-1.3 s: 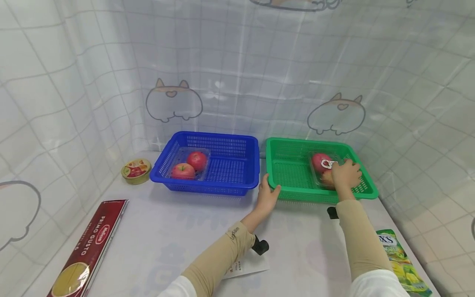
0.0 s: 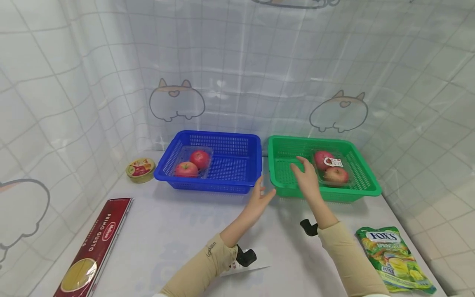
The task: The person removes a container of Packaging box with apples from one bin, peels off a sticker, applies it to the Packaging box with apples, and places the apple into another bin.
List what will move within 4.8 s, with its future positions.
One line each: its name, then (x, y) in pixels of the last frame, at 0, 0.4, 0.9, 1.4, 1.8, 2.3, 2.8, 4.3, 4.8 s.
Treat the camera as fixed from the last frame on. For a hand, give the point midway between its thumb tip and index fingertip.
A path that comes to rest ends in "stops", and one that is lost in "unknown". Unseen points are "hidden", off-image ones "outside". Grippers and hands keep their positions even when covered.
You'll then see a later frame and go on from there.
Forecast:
clear plastic box with two red apples: (193, 163) (193, 163) (193, 163) (193, 163) (193, 163) (193, 162) (193, 162) (200, 158) (197, 151)
left hand: (262, 182) (243, 185) (208, 181) (170, 174) (159, 174) (161, 174) (161, 175) (159, 172) (175, 158)
right hand: (289, 160) (269, 161) (238, 160) (211, 160) (201, 160) (200, 159) (197, 162) (207, 159) (205, 153)

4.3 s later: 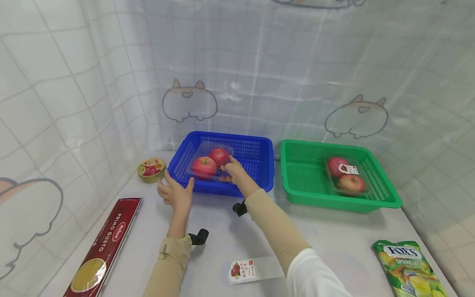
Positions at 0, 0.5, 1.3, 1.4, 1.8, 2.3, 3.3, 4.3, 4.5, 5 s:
clear plastic box with two red apples: (212, 161) (210, 155) (217, 153) (217, 153) (223, 162) (236, 166) (270, 193) (275, 215) (275, 219) (272, 222)
left hand: (170, 174) (187, 161) (188, 161) (188, 160) (189, 164) (198, 163) (232, 178) (239, 200) (238, 203) (237, 207)
right hand: (219, 162) (217, 156) (223, 154) (224, 154) (248, 150) (264, 146) (289, 183) (296, 206) (294, 210) (289, 215)

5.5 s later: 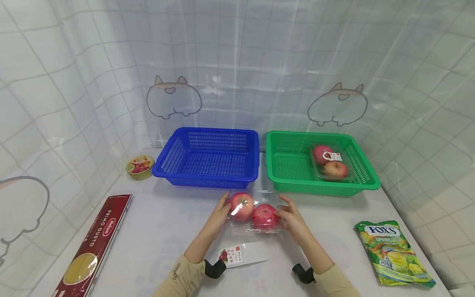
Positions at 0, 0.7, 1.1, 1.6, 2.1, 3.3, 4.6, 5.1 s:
white fruit label sticker: (231, 256) (231, 256) (231, 256) (230, 254) (234, 240) (238, 242) (253, 204) (253, 204)
white sticker backing strip: (246, 254) (246, 254) (246, 254) (235, 262) (240, 249) (241, 250) (246, 259) (246, 259)
left hand: (222, 200) (216, 237) (223, 259) (227, 254) (221, 236) (228, 237) (213, 244) (235, 201)
right hand: (273, 205) (272, 200) (248, 214) (226, 240) (231, 235) (229, 240) (255, 200) (255, 199)

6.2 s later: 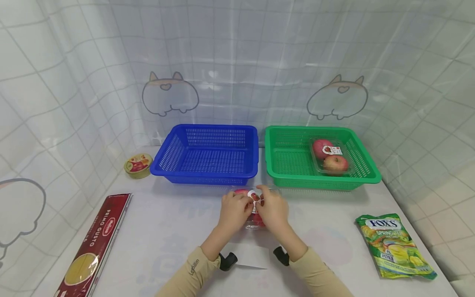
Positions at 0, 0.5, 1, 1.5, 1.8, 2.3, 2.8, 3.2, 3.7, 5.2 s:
clear plastic box with two red apples: (254, 209) (254, 209) (254, 208) (254, 208) (254, 210) (257, 212) (273, 218) (277, 220) (271, 181) hidden
white fruit label sticker: (254, 200) (253, 201) (254, 203) (254, 203) (254, 204) (257, 206) (276, 209) (280, 208) (272, 173) hidden
left hand: (246, 205) (246, 205) (224, 194) (226, 193) (227, 193) (226, 193) (237, 203) (246, 210) (244, 184) unknown
right hand: (252, 196) (253, 197) (269, 196) (269, 196) unknown

